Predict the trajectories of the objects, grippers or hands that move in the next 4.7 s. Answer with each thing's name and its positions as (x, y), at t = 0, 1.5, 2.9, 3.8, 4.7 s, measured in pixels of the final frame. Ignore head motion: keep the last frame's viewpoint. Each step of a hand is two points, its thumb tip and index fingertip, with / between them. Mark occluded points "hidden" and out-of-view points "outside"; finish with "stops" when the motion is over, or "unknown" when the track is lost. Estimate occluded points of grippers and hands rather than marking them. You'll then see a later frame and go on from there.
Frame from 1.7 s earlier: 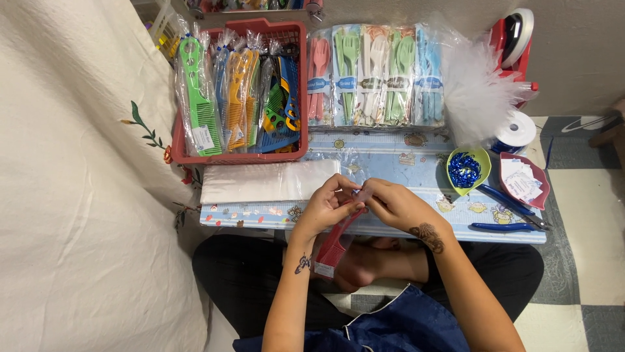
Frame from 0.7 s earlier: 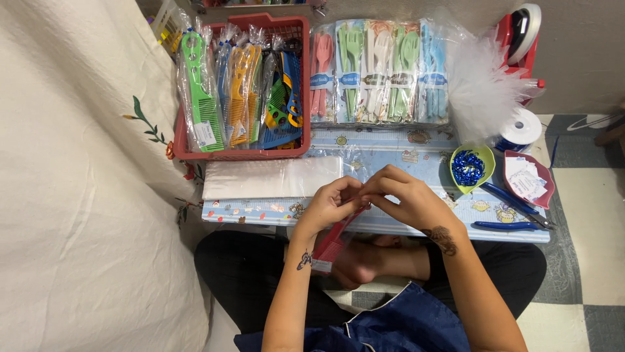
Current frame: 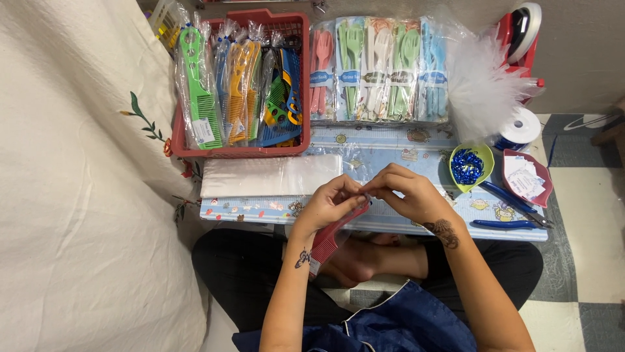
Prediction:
left hand: (363, 202)/(356, 197) (368, 204)/(365, 194) (364, 197)/(370, 191) (362, 195)/(366, 189) (354, 189)/(353, 195)
right hand: (374, 190)/(370, 190) (379, 201)/(383, 201) (375, 190)/(376, 191) (372, 189)/(374, 184) (368, 180)/(368, 188)

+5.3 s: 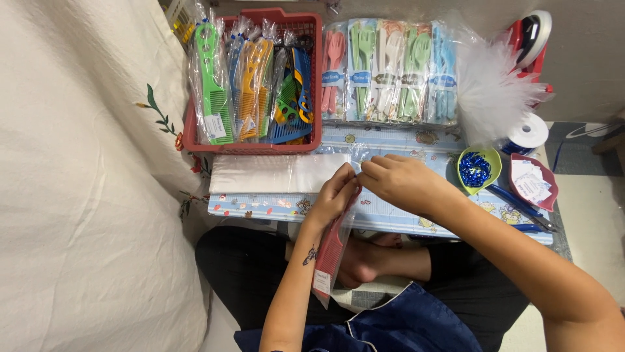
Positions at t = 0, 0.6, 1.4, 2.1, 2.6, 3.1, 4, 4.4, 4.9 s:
red comb in a clear bag with a blue twist tie: (333, 243) (339, 260) hidden hidden (325, 276) (319, 289) (330, 287) (333, 286) (341, 291)
left hand: (358, 181)/(357, 190) (368, 190)/(364, 193) (368, 242)/(384, 236) (369, 258)/(382, 245) (373, 233)/(379, 226) (376, 221)/(375, 227) (384, 255)/(397, 243) (379, 238)/(381, 228) (384, 235)/(386, 234)
right hand: (375, 171)/(373, 180) (376, 176)/(382, 186) (386, 227)/(391, 230) (392, 246)/(395, 248) (403, 220)/(398, 215) (399, 225)/(408, 224) (383, 220)/(384, 231) (396, 234)/(395, 213) (413, 231)/(405, 229)

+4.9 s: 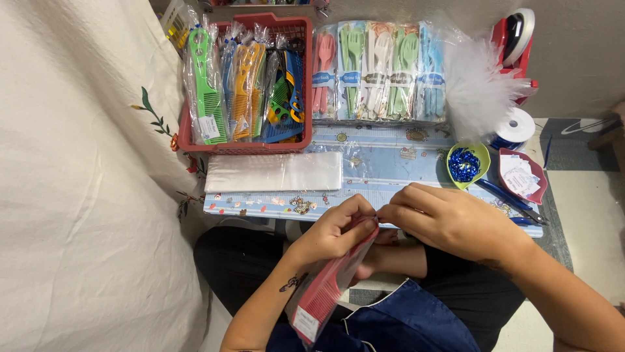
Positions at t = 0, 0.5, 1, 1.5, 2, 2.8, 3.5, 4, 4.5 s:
red comb in a clear bag with a blue twist tie: (330, 279) (355, 250) (369, 230) (361, 234) (368, 221) (371, 228) (365, 207) (179, 58) (190, 66)
left hand: (372, 225)/(374, 224) (358, 210)/(368, 212) (372, 215)/(376, 212) (369, 210)/(371, 203) (371, 207)/(375, 199) (367, 218)/(370, 216) (363, 226)/(363, 206) (174, 54)/(186, 48) (177, 55)/(178, 54)
right hand: (397, 218)/(391, 217) (389, 199)/(383, 203) (379, 215)/(386, 211) (375, 210)/(378, 209) (377, 205)/(379, 205) (381, 213)/(377, 211) (395, 184)/(396, 180) (362, 190)/(361, 180) (359, 184)/(357, 178)

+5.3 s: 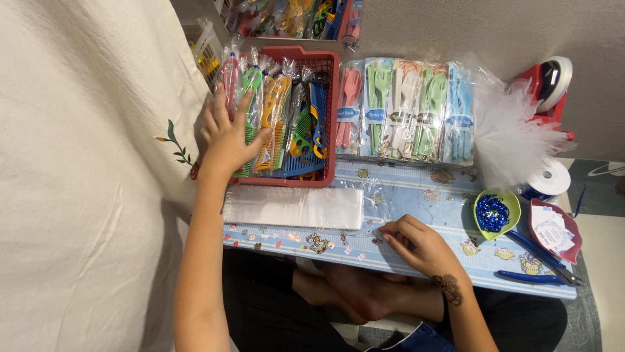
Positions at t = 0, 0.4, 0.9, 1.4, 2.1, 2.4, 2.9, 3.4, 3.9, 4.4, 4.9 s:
red comb in a clear bag with a blue twist tie: (228, 98) (229, 102) (227, 114) (227, 128) stops
empty clear plastic bag: hidden hidden hidden hidden (482, 105) (490, 109) (363, 276) (400, 310) (368, 347) outside outside
left hand: (270, 128)/(248, 85) (266, 129)/(245, 89) (252, 153)/(232, 112) (259, 305)/(235, 288) (264, 315)/(250, 299) (270, 314)/(265, 302) (366, 299)/(370, 272) (374, 322)/(375, 314) outside/(375, 331) outside outside/(360, 349)
right hand: (386, 240)/(384, 232) (387, 239)/(384, 234) (388, 244)/(387, 238) (435, 206)/(427, 193) (478, 84)/(482, 75) (477, 73)/(471, 64) (409, 333)/(401, 313) (417, 324)/(418, 317) (387, 349)/(388, 338) outside/(384, 343) (335, 199)/(334, 186)

